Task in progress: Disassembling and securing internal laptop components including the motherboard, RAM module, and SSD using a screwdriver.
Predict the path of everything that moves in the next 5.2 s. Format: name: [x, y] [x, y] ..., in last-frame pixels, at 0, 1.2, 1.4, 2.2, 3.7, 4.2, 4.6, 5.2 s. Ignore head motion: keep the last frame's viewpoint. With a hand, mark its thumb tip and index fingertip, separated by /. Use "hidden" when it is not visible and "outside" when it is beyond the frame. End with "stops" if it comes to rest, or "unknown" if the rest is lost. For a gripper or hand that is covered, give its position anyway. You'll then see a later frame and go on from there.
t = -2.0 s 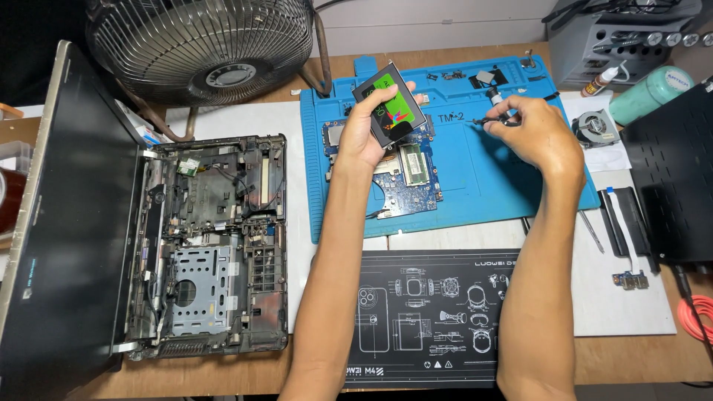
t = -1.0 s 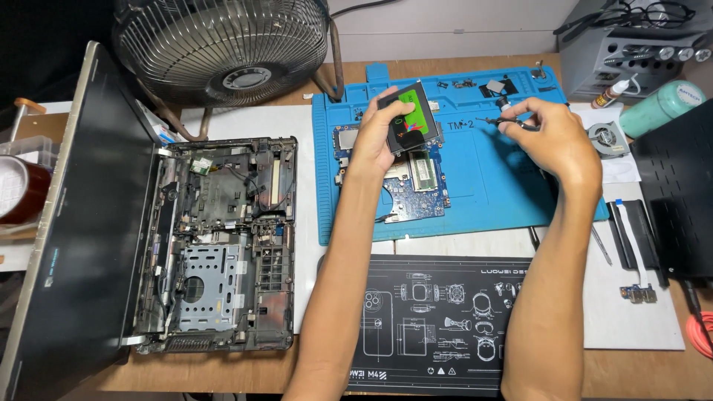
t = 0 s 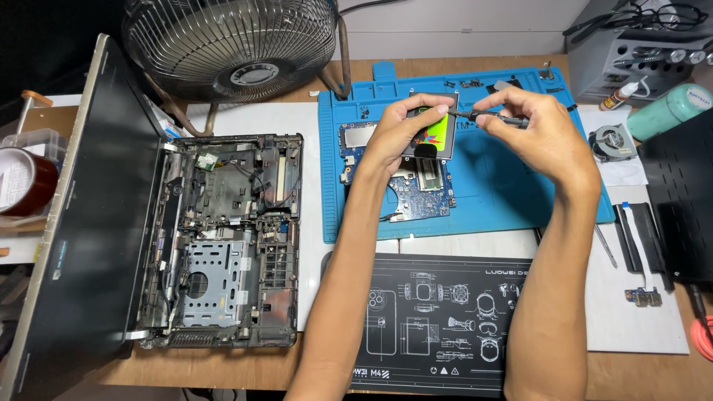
black SSD with green label: [430, 126] [427, 128] [429, 129] [428, 130] [412, 109] stops
black precision screwdriver: [496, 118] [494, 118] [495, 118] [496, 118] [490, 124] [490, 130] stops
left hand: [446, 109]/[452, 101] [444, 110]/[445, 110] [446, 110]/[444, 113] [447, 111]/[444, 114] [421, 96]/[419, 73] stops
right hand: [481, 120]/[475, 115] [479, 121]/[475, 115] [480, 122]/[475, 115] [483, 123]/[475, 114] [478, 121]/[479, 134] [471, 123]/[491, 153] [468, 132]/[487, 137] [468, 129]/[487, 145]

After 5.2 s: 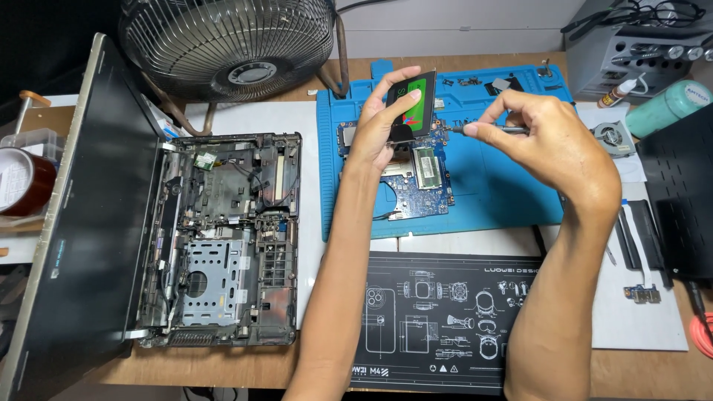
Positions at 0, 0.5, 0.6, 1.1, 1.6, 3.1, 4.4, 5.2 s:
left hand: [420, 93]/[418, 70] [418, 93]/[417, 71] [418, 94]/[417, 72] [418, 94]/[417, 72] [422, 96]/[403, 56] [422, 98]/[405, 57] [430, 103]/[415, 64] [423, 101]/[408, 66]
right hand: [466, 127]/[485, 143] [471, 116]/[482, 150] [462, 123]/[476, 145] [461, 143]/[480, 123] [460, 134]/[475, 122] [466, 149]/[478, 132] [471, 137]/[479, 143] [464, 139]/[475, 143]

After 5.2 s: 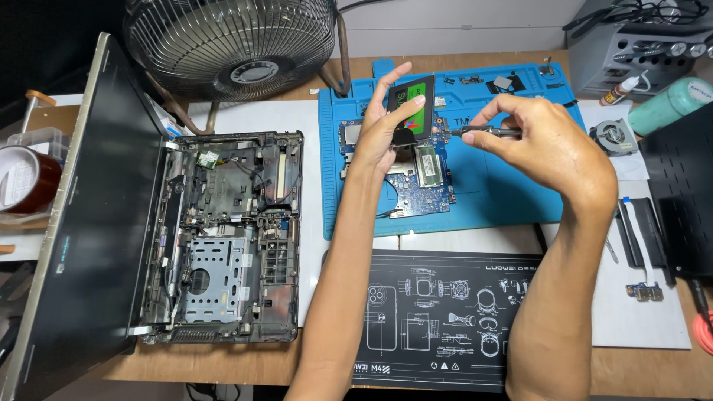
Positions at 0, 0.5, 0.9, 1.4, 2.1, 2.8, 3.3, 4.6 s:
black SSD with green label: [410, 110] [411, 110] [412, 110] [412, 111] [409, 109] [414, 99] [412, 96] [399, 99]
black precision screwdriver: [485, 131] [486, 133] [486, 133] [488, 135] [523, 124] [505, 127] [504, 124] [508, 111]
left hand: [425, 99]/[410, 64] [426, 98]/[412, 63] [425, 99]/[411, 64] [424, 99]/[412, 64] [422, 98]/[410, 64] [418, 99]/[405, 80] [428, 104]/[404, 77] [411, 98]/[392, 77]
right hand: [466, 137]/[477, 141] [468, 140]/[474, 141] [467, 141]/[473, 140] [469, 142]/[474, 143] [514, 125]/[523, 131] [504, 135]/[503, 134] [503, 132]/[504, 130] [498, 115]/[503, 115]

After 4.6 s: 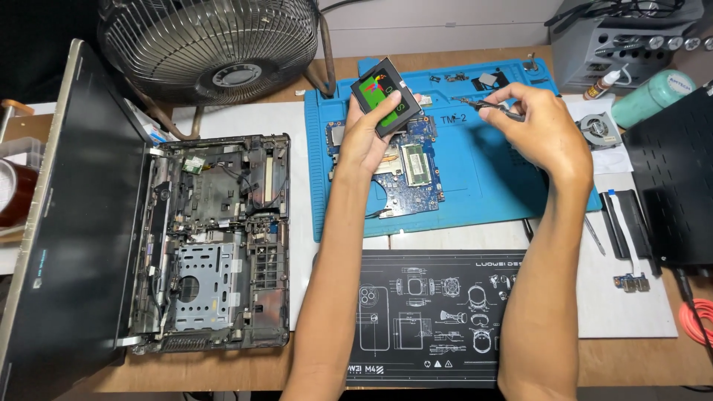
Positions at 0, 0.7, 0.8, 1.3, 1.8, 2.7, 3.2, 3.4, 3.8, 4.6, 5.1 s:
black SSD with green label: [385, 98] [398, 106] [403, 106] [409, 106] [407, 106] [411, 105] [411, 106] [412, 106] [415, 109] [392, 98] [393, 98]
black precision screwdriver: [494, 107] [483, 101] [484, 102] [481, 108] [475, 107] [479, 108] [478, 108] [478, 109] [480, 110] [474, 104] [470, 110]
left hand: [397, 96]/[378, 75] [416, 108]/[353, 55] [421, 107]/[404, 62] [426, 106]/[432, 99] [422, 106]/[428, 103] [425, 108]/[424, 101] [424, 106]/[426, 107] [426, 107]/[428, 108] [430, 109]/[432, 111] [405, 96]/[399, 78] [404, 99]/[399, 79]
right hand: [484, 111]/[489, 111] [473, 107]/[470, 97] [472, 108]/[470, 99] [467, 115]/[464, 108] [463, 118]/[457, 103] [467, 117]/[460, 111] [465, 117]/[458, 109] [463, 111]/[462, 117] [465, 119]/[459, 111] [465, 114]/[459, 101] [459, 120]/[452, 111]

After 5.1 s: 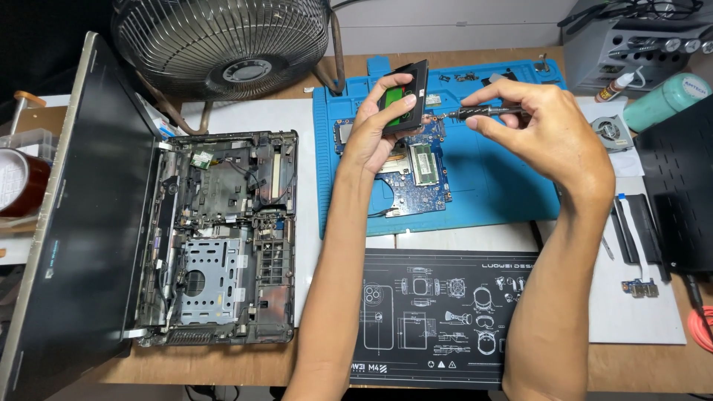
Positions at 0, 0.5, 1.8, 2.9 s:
right hand: [471, 122]/[464, 112] [468, 111]/[470, 135] [465, 111]/[480, 145] [463, 141]/[477, 118]

